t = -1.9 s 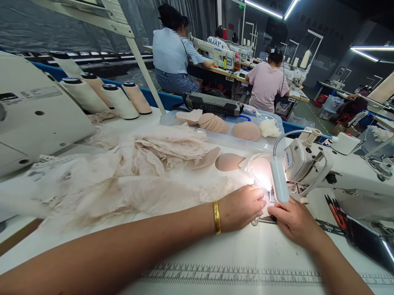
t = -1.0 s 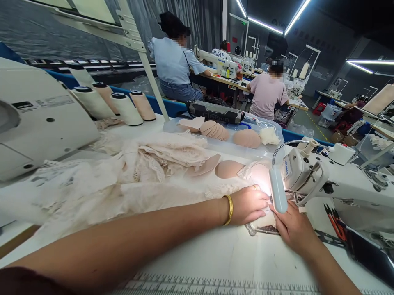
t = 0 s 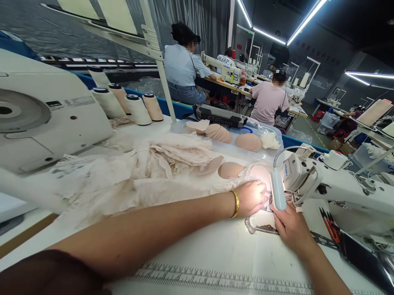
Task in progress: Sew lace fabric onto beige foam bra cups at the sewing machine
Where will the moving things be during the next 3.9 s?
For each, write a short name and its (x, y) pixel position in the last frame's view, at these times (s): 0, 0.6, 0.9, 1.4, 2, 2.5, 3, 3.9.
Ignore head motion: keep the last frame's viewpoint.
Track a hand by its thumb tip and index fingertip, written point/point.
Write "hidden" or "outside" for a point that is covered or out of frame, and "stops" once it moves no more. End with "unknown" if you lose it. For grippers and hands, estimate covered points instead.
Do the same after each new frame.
lace-covered beige bra cup: (263, 215) (246, 230) (234, 264) (249, 250) (265, 239) (262, 240) (262, 227) (266, 221)
left hand: (262, 203)/(263, 202) (237, 231)/(243, 232) (245, 238)/(249, 228) (250, 222)/(252, 223) (265, 214)/(265, 215) (268, 223)/(268, 217) (244, 241)/(246, 250) (250, 228)/(256, 236)
right hand: (278, 214)/(270, 212) (255, 241)/(268, 213) (259, 249)/(265, 227) (261, 250)/(275, 218) (273, 246)/(285, 215) (268, 250)/(280, 215) (277, 217)/(270, 223) (284, 216)/(268, 209)

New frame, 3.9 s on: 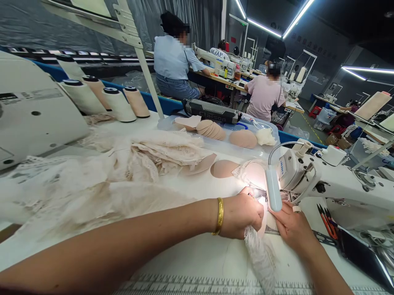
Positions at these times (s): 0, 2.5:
lace-covered beige bra cup: (262, 221) (266, 208)
left hand: (245, 229)/(251, 237) (256, 211)/(258, 213)
right hand: (281, 215)/(264, 208) (285, 212)/(278, 205)

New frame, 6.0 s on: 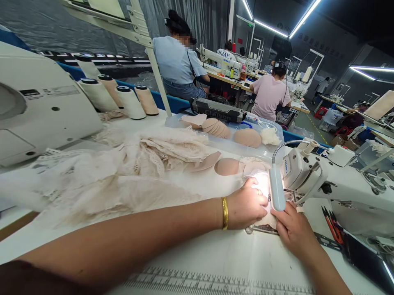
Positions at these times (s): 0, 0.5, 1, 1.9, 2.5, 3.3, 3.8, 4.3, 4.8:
lace-covered beige bra cup: (266, 208) (262, 210) (264, 213) (268, 210) (255, 188) (242, 223) hidden hidden hidden
lace-covered beige bra cup: (254, 168) (257, 173) (249, 181) (245, 181) (227, 195) (210, 216) hidden hidden hidden
black-handled scissors: (328, 242) (328, 242) (328, 242) (328, 242) (296, 240) (281, 241) (280, 257) (280, 257) (279, 242)
sheer cream lace piece: hidden hidden hidden hidden hidden hidden hidden (184, 235) (136, 239)
beige foam bra cup: (227, 166) (227, 166) (214, 176) (213, 184) stops
left hand: (258, 212)/(255, 217) (259, 180)/(264, 181) (250, 211)/(246, 203) (269, 207)/(264, 202) (237, 218)/(237, 226) (211, 257)/(199, 275) outside (186, 224)/(194, 223) (150, 181)/(135, 197)
right hand: (283, 219)/(271, 217) (281, 214)/(273, 214) (280, 215)/(273, 212) (288, 215)/(281, 212) (297, 239)/(294, 239) (272, 235)/(275, 224) unknown

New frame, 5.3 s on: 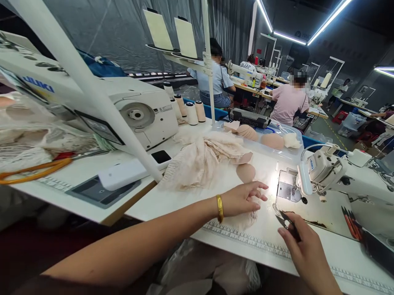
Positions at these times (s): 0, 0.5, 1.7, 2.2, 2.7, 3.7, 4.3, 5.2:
black-handled scissors: (289, 225) (292, 227) (336, 241) stops
sheer cream lace piece: (243, 216) (271, 196) (276, 215) (272, 216) (270, 219) (268, 216) (271, 217) (285, 194)
beige foam bra cup: (246, 173) (246, 173) (246, 173) (246, 173) (246, 173) (246, 173) (258, 173) (283, 189)
left hand: (260, 208)/(268, 191) (240, 191)/(254, 179) (285, 207)/(275, 205) (280, 209)/(271, 199) (276, 211)/(264, 206) (244, 159)/(252, 150) (253, 175)/(253, 177) (272, 188)/(272, 190)
right hand: (283, 228)/(284, 218) (291, 230)/(290, 228) (289, 216)/(290, 201) (295, 206)/(282, 206) (290, 200)/(286, 209) (286, 199)/(283, 209) (291, 201)/(286, 207) (298, 206)/(287, 199)

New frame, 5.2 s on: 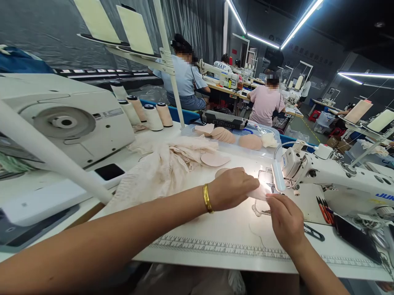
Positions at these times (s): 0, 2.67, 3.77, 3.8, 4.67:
sheer cream lace piece: (261, 195) (261, 181) (247, 214) (247, 214) (253, 208)
beige foam bra cup: (259, 191) (264, 181) (249, 215) (250, 215) (258, 213)
left hand: (248, 191)/(248, 193) (263, 185)/(264, 188) (249, 193)/(254, 196) (249, 191)/(253, 195) (258, 197)/(260, 194)
right hand: (274, 206)/(263, 200) (277, 200)/(272, 203) (262, 222)/(273, 201) (262, 222)/(273, 202) (267, 215)/(276, 198)

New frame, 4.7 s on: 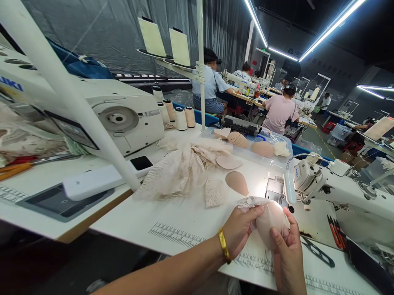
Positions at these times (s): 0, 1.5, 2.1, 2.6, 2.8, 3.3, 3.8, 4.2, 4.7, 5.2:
sheer cream lace piece: (261, 216) (274, 238) (273, 233) (273, 222) (274, 220) (274, 215) (273, 209) (273, 206) (274, 211) (275, 211)
beige foam bra cup: (271, 223) (277, 222) (276, 216) (274, 205) (275, 204) (274, 203) (272, 203) (271, 202) (274, 205) (274, 205)
left hand: (268, 206)/(270, 203) (261, 225)/(268, 233) (262, 216)/(267, 225) (261, 211)/(263, 216) (261, 208)/(266, 212) (261, 205)/(270, 211) (267, 225)/(267, 206) (258, 222)/(267, 215) (261, 203)/(271, 210) (261, 205)/(269, 210)
right hand: (275, 226)/(284, 209) (292, 215)/(280, 212) (292, 215)/(281, 214) (292, 217)/(285, 223) (294, 216)/(286, 217) (297, 210)/(289, 204) (285, 214)/(280, 218) (297, 213)/(291, 217) (286, 212)/(280, 208) (288, 211)/(282, 203)

